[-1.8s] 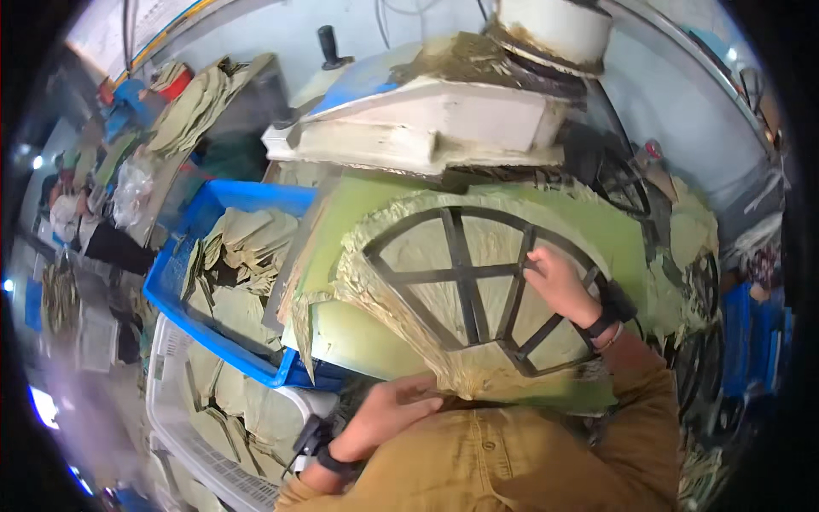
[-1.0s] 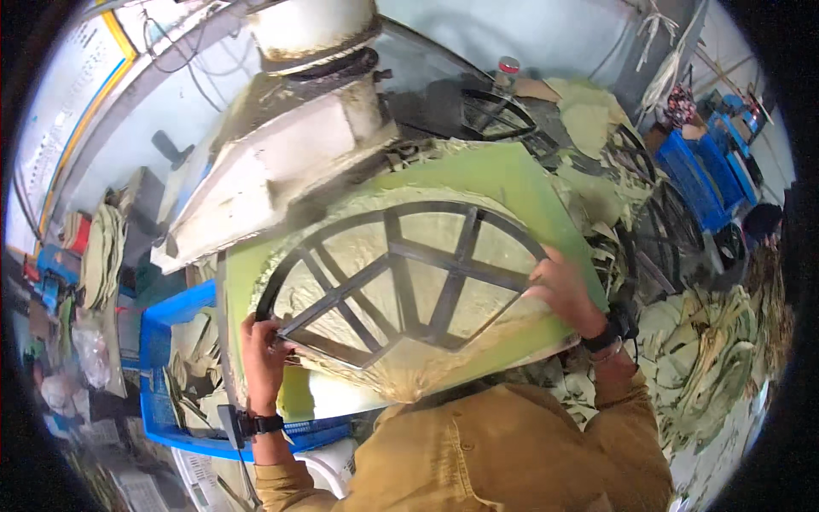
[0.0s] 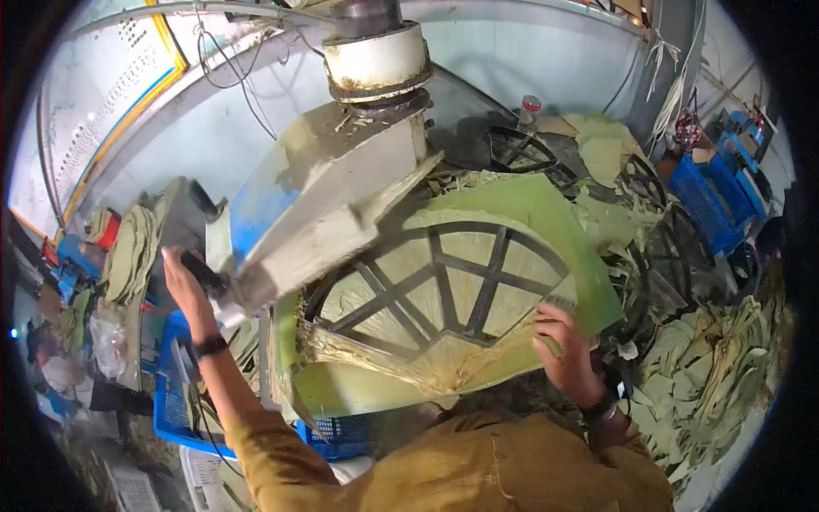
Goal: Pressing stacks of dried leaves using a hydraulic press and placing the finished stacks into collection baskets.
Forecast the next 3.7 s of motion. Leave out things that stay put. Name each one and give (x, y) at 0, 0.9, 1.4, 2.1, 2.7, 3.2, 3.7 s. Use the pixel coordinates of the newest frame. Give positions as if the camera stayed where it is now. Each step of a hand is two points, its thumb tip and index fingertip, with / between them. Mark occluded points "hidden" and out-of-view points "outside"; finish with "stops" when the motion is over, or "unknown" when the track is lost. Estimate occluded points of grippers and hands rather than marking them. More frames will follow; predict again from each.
blue and white press swing head: (314, 211) (434, 262) (430, 262) (345, 260) (329, 181) stops
bunch of leaf trimmings: hidden hidden hidden hidden (412, 224) (445, 319) (739, 264)
left hand: (164, 253)/(181, 247) (367, 373)/(381, 360) (369, 377)/(382, 367) (185, 328)/(189, 313) (408, 370)/(414, 379) (500, 388)/(495, 388) (581, 365)/(576, 361)
right hand: (537, 340)/(542, 325) (583, 295)/(565, 301) (566, 311)/(551, 315) (476, 216)/(478, 200) (442, 232)/(444, 214) (507, 420)/(506, 373) (734, 325)/(734, 329)

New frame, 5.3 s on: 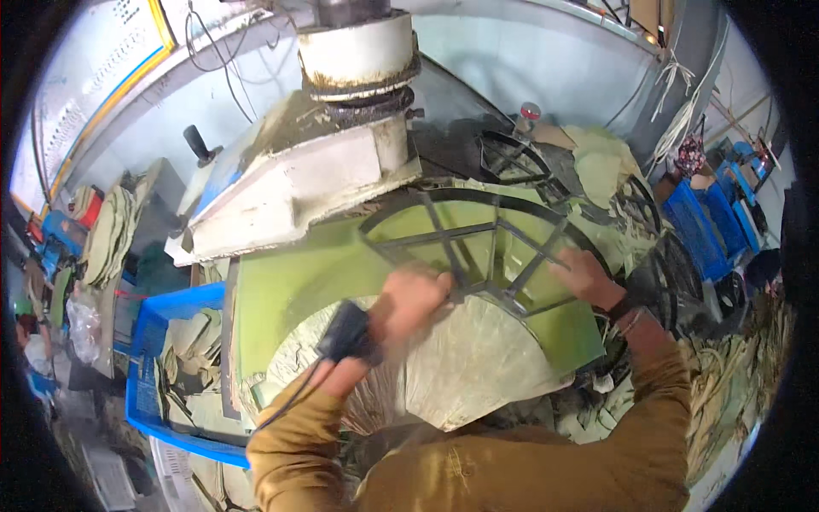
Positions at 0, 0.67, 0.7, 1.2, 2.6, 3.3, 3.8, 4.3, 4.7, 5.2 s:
stack of dried leaves: (429, 365) (398, 363) (396, 362) (307, 381) (357, 502) outside outside outside stops
left hand: (448, 306)/(435, 288) (328, 436)/(344, 440) (332, 432)/(348, 435) (369, 429)/(346, 418) outside outside unknown
right hand: (552, 274)/(560, 263) (401, 325)/(389, 304) (388, 321)/(379, 298) (443, 260)/(433, 263) outside/(350, 481) outside outside outside outside outside

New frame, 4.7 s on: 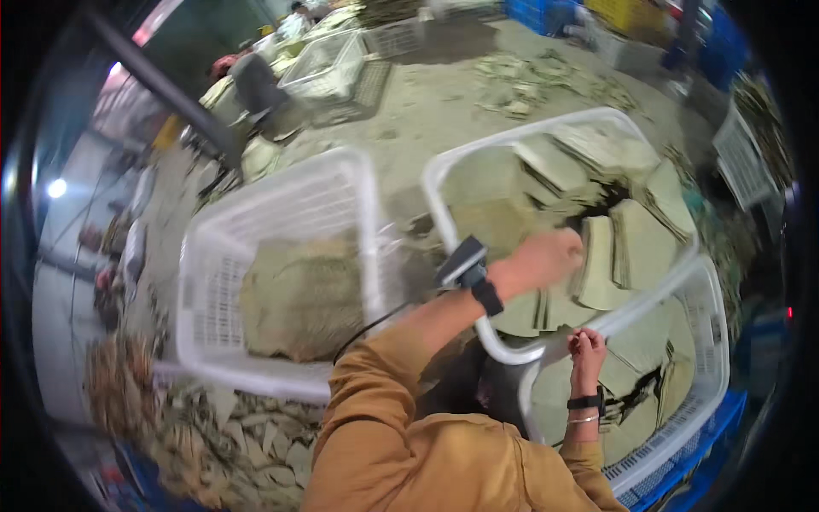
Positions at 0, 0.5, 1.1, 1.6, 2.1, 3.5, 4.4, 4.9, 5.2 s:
stack of dried leaves: (305, 297) (305, 297) (322, 314) (315, 310) (313, 303) (320, 295) (282, 376) hidden hidden
left hand: (575, 259)/(572, 249) (265, 319)/(271, 319) (298, 345)/(304, 351) (286, 333)/(295, 338) (299, 342)/(306, 345) (297, 326)/(305, 332) (236, 397)/(241, 367) outside unknown
right hand: (583, 334)/(582, 330) (412, 337)/(429, 305) (393, 340)/(405, 312) (382, 337)/(397, 314) (377, 335)/(394, 318) (378, 334)/(395, 332) (288, 481)/(334, 440) unknown

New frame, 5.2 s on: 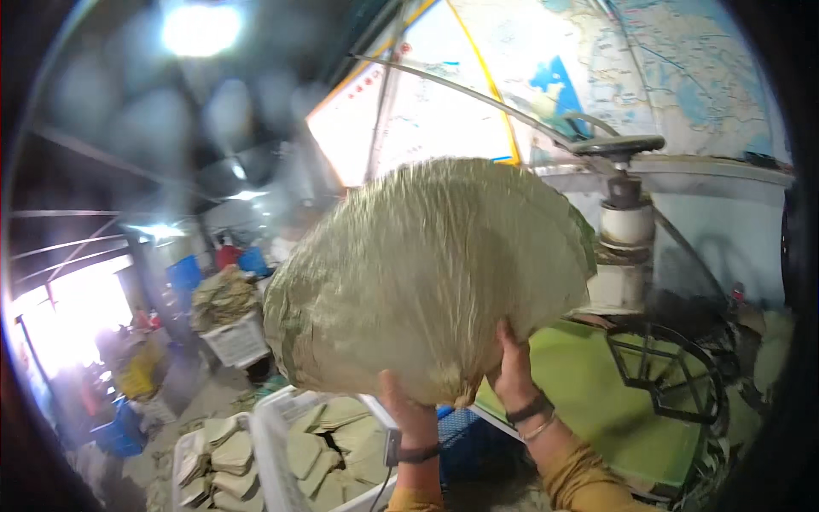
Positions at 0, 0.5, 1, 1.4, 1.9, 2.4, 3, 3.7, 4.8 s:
black fan-shaped cutting die: (663, 371) (663, 371) (663, 371) (663, 371) (663, 371) (663, 371) (668, 378) (599, 384) (598, 406)
stack of dried leaves: (429, 275) (560, 227) (608, 291) (617, 271) (605, 351) (551, 371) (528, 413) (593, 407) (593, 407)
left hand: (390, 386)/(386, 359) (519, 311)/(510, 282) (489, 312)/(518, 307) (520, 314)/(539, 308) (525, 390)/(535, 392) (480, 399)/(488, 409) (489, 431)/(487, 425) (560, 410)/(566, 413) (514, 381)/(528, 365)
right hand: (501, 327)/(495, 310) (513, 305)/(531, 280) (605, 338)/(623, 320) (658, 351)/(661, 332) (616, 426)/(616, 418) (605, 419)/(606, 406) (695, 377)/(699, 367) (634, 381)/(635, 370) (661, 441)/(670, 424)

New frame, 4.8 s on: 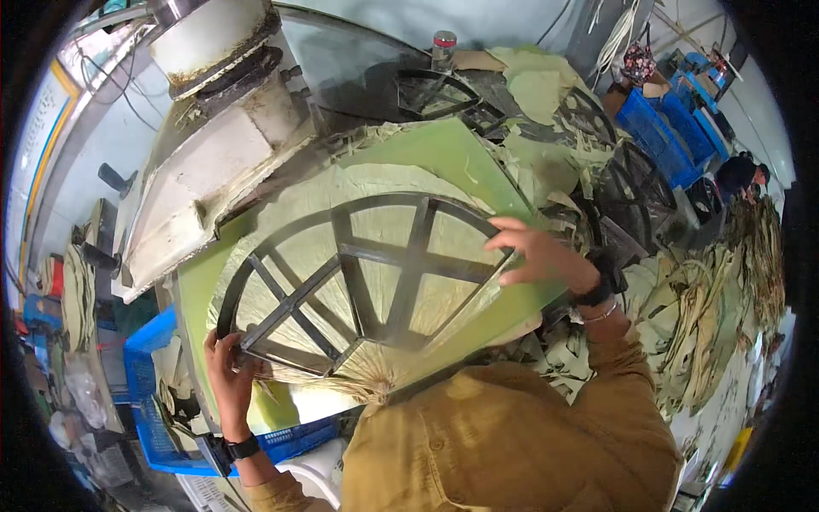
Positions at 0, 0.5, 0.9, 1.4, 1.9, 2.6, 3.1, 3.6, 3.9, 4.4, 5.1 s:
black fan-shaped cutting die: (358, 279) (343, 273) (352, 273) (363, 259) stops
blue and white press swing head: (211, 186) (211, 186) (211, 186) (211, 186) (218, 256) (316, 240) (331, 239) (282, 261) (204, 199) stops
bunch of leaf trimmings: hidden hidden hidden hidden hidden hidden hidden hidden hidden (308, 195) (257, 372)
left hand: (251, 367)/(239, 339) (236, 364)/(229, 348) (186, 322)/(152, 303) (89, 250)/(89, 250) (99, 374)/(88, 370) (231, 425)/(241, 404) (267, 414)/(277, 399) (146, 408)/(170, 390) (202, 446)/(211, 444) (324, 373)/(337, 379) (238, 400)/(237, 394)
right hand: (504, 279)/(491, 246) (489, 267)/(489, 259) (503, 264)/(498, 237) (534, 324)/(531, 308) (445, 375)/(436, 358) (476, 317)/(447, 326) (483, 314)/(456, 320) (357, 453)/(323, 407) (322, 223)/(315, 193) (341, 191)/(347, 173) (250, 344)/(274, 328)

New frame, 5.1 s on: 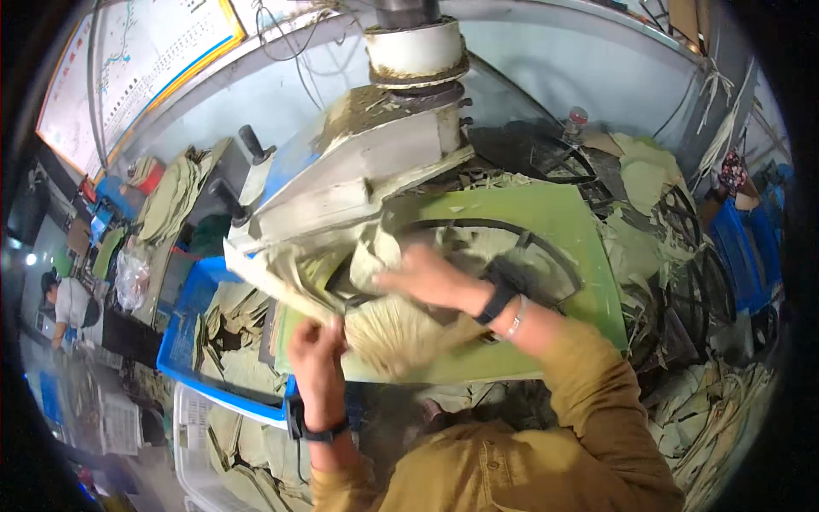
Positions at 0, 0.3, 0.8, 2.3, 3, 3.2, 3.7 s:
black fan-shaped cutting die: (480, 262) (480, 262) (480, 262) (445, 307) (536, 223) (534, 221) (542, 219)
stack of dried leaves: (493, 262) (493, 262) (493, 262) (493, 262) (493, 262) (493, 262) (451, 330)
bunch of leaf trimmings: (365, 307) (472, 284) (770, 351) hidden hidden hidden hidden
left hand: (336, 320)/(335, 317) (487, 378)/(479, 371) (499, 336)/(506, 321) (390, 397)/(381, 370) (478, 281)/(468, 256) (463, 275)/(456, 252) (390, 379)/(393, 391)
right hand: (375, 282)/(395, 282) (483, 398)/(475, 355) (755, 371)/(764, 345) (520, 323)/(531, 317) (585, 249)/(598, 257) (582, 241)/(593, 247) (550, 297)/(548, 283)

